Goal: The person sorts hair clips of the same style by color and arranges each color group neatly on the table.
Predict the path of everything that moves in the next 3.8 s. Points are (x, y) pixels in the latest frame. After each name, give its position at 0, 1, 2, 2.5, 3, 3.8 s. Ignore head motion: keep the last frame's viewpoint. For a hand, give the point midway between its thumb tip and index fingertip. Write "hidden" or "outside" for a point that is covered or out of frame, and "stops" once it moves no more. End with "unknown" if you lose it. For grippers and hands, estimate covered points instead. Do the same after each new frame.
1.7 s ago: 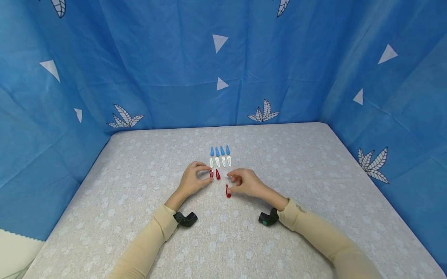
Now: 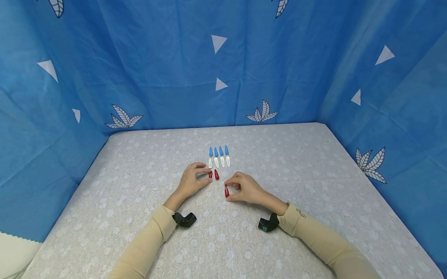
red snap hair clip: (226, 191) (228, 187) (224, 172) stops
right hand: (225, 193) (226, 190) (223, 173) stops

